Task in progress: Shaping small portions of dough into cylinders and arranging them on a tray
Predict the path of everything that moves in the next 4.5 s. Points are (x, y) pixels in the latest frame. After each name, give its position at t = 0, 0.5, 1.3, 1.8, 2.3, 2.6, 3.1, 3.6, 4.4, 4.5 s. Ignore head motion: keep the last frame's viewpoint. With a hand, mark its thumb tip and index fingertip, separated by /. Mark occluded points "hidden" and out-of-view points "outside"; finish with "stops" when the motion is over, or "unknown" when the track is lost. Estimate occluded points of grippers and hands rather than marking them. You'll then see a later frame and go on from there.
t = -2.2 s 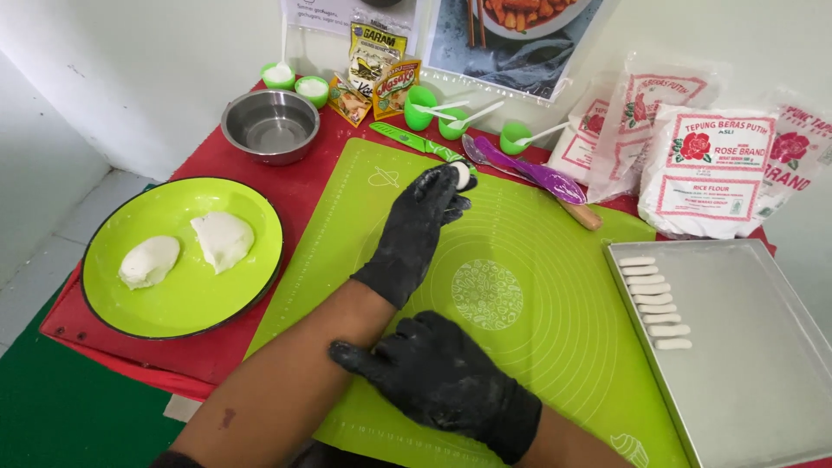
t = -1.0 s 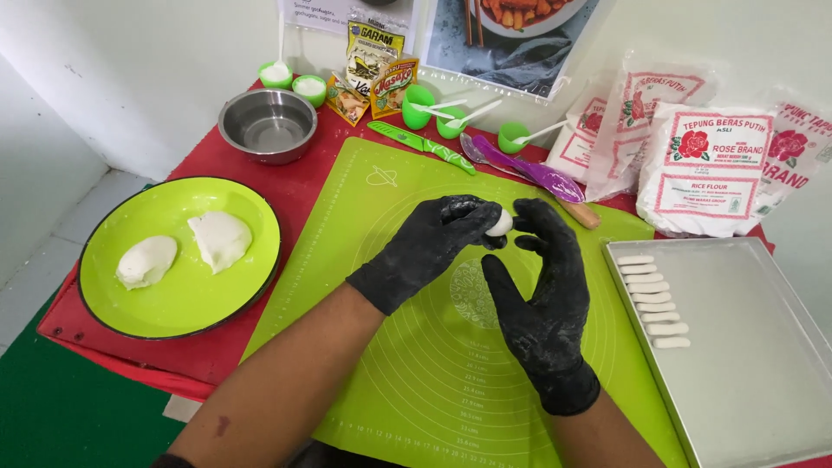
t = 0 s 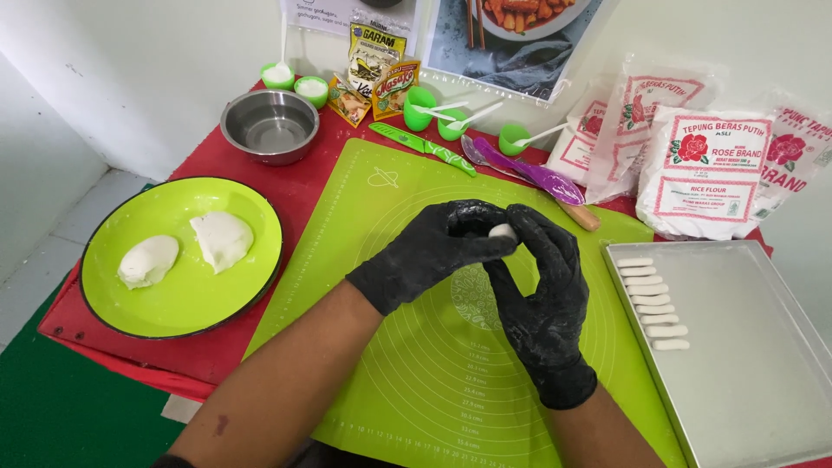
small white dough piece: (502, 233) (504, 240) (494, 278) (498, 276) (512, 274) stops
left hand: (514, 243)/(515, 224) (519, 249)/(517, 241) (461, 279)/(437, 194) (488, 273)/(495, 227) (400, 211)/(387, 170) (491, 276)/(508, 240) (407, 204)/(386, 169) (444, 225)/(442, 189) (499, 352)/(507, 288) (473, 345)/(479, 282)
right hand: (488, 249)/(515, 218) (496, 251)/(508, 220) (482, 283)/(485, 267) (490, 279)/(489, 265) (505, 275)/(505, 262) (513, 271)/(514, 257) (510, 275)/(510, 261) stops

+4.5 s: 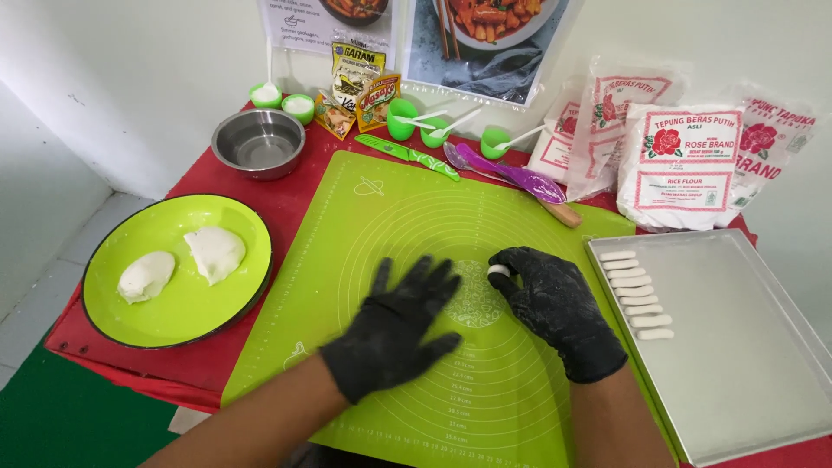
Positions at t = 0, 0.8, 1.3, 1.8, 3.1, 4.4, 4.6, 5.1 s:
small white dough piece: (499, 270) (499, 272) (500, 273) (500, 270) (454, 253) stops
left hand: (457, 341)/(461, 280) (476, 392)/(486, 331) (334, 372)/(311, 310) (245, 428)/(250, 378) (426, 231)/(429, 198) stops
right hand: (492, 271)/(496, 263) (491, 273)/(496, 262) (492, 273)/(496, 265) (494, 269)/(496, 258) (455, 263)/(448, 237) (564, 449)/(549, 397) (562, 418)/(555, 359) (516, 321)/(526, 259)

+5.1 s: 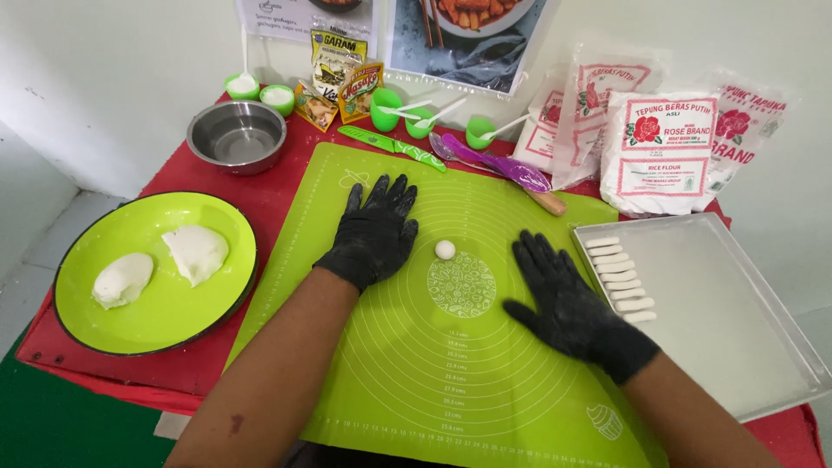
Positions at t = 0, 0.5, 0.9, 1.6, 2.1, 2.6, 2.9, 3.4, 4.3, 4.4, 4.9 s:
small white dough piece: (445, 250) (445, 250) (445, 250) (445, 250) (445, 250) (445, 250) (445, 250) (442, 250) (436, 250) (433, 249) (466, 246)
right hand: (503, 310)/(511, 249) (548, 433)/(549, 368) (512, 309)/(548, 259) (520, 377)/(522, 342) (483, 328)/(490, 273) outside/(392, 439) (404, 324)/(407, 287) (441, 269)/(429, 246) (436, 251)/(427, 238) (434, 252)/(425, 241) (462, 246)/(454, 227)

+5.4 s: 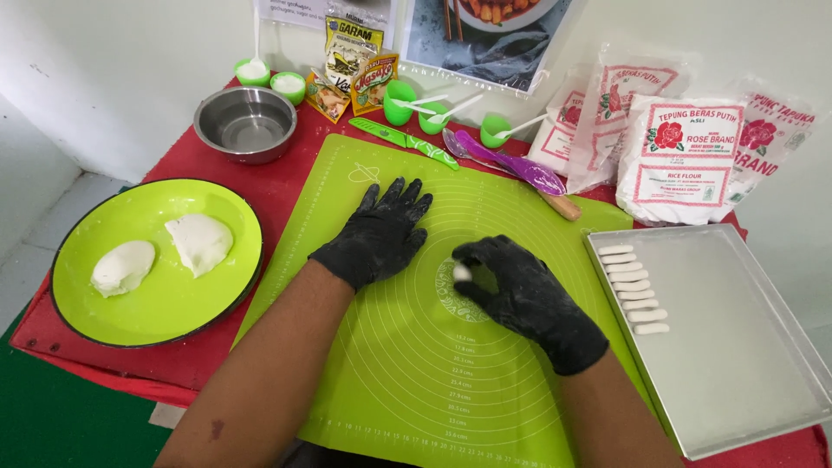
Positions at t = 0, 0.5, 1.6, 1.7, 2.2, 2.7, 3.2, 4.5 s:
right hand: (454, 284)/(457, 259) (468, 279)/(460, 264) (469, 282)/(455, 267) (472, 278)/(453, 260) (470, 293)/(460, 273) (461, 287)/(458, 256) (461, 289)/(446, 261) (544, 223)/(514, 246)

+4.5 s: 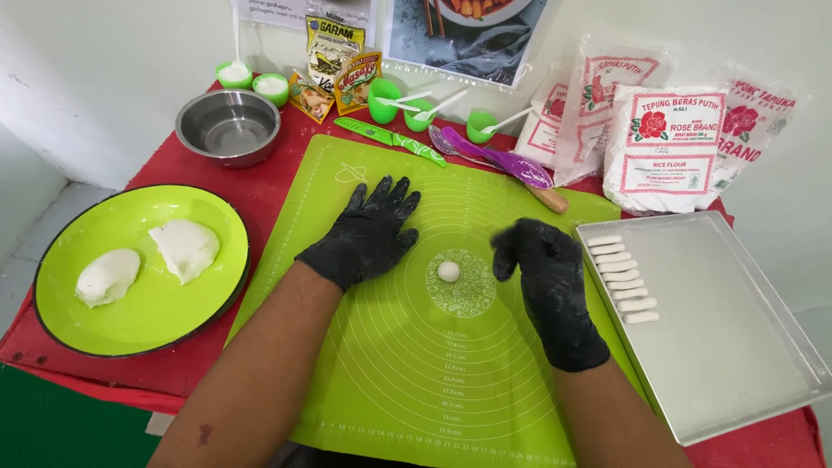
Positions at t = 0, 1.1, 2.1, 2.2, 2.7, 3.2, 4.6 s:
small white dough piece: (449, 272) hidden hidden hidden hidden (470, 321) (452, 286)
right hand: (528, 217)/(499, 241) (476, 333)/(459, 308) (444, 373)/(448, 297) (429, 343)/(435, 271) (404, 254)/(405, 196) (477, 368)/(468, 317) (425, 311)/(434, 241)

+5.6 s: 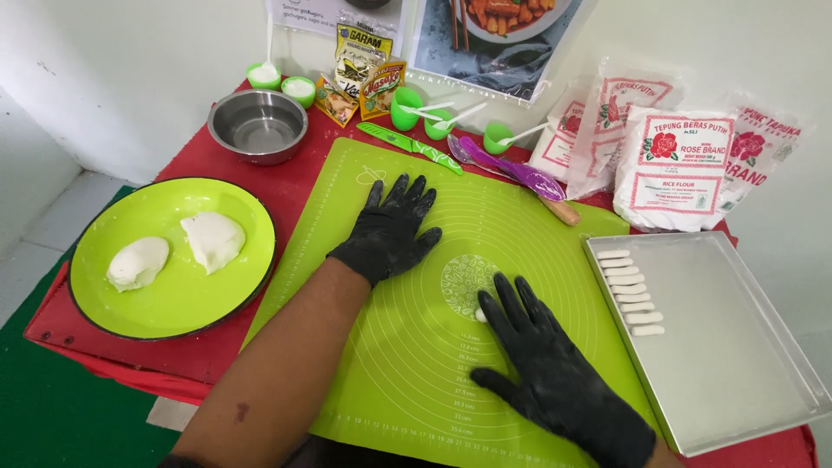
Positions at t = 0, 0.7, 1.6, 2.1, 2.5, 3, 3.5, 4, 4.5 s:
small white dough piece: (482, 315) (462, 285) (481, 306) (480, 307) (479, 309) (494, 334) (481, 311) (470, 289) (500, 325)
right hand: (472, 376)/(481, 296) (431, 310)/(445, 239) (465, 363)/(477, 284) (424, 268)/(440, 210) (470, 365)/(477, 289) (488, 404)/(494, 323) (427, 268)/(439, 214) (445, 318)/(458, 253) (499, 411)/(501, 331)

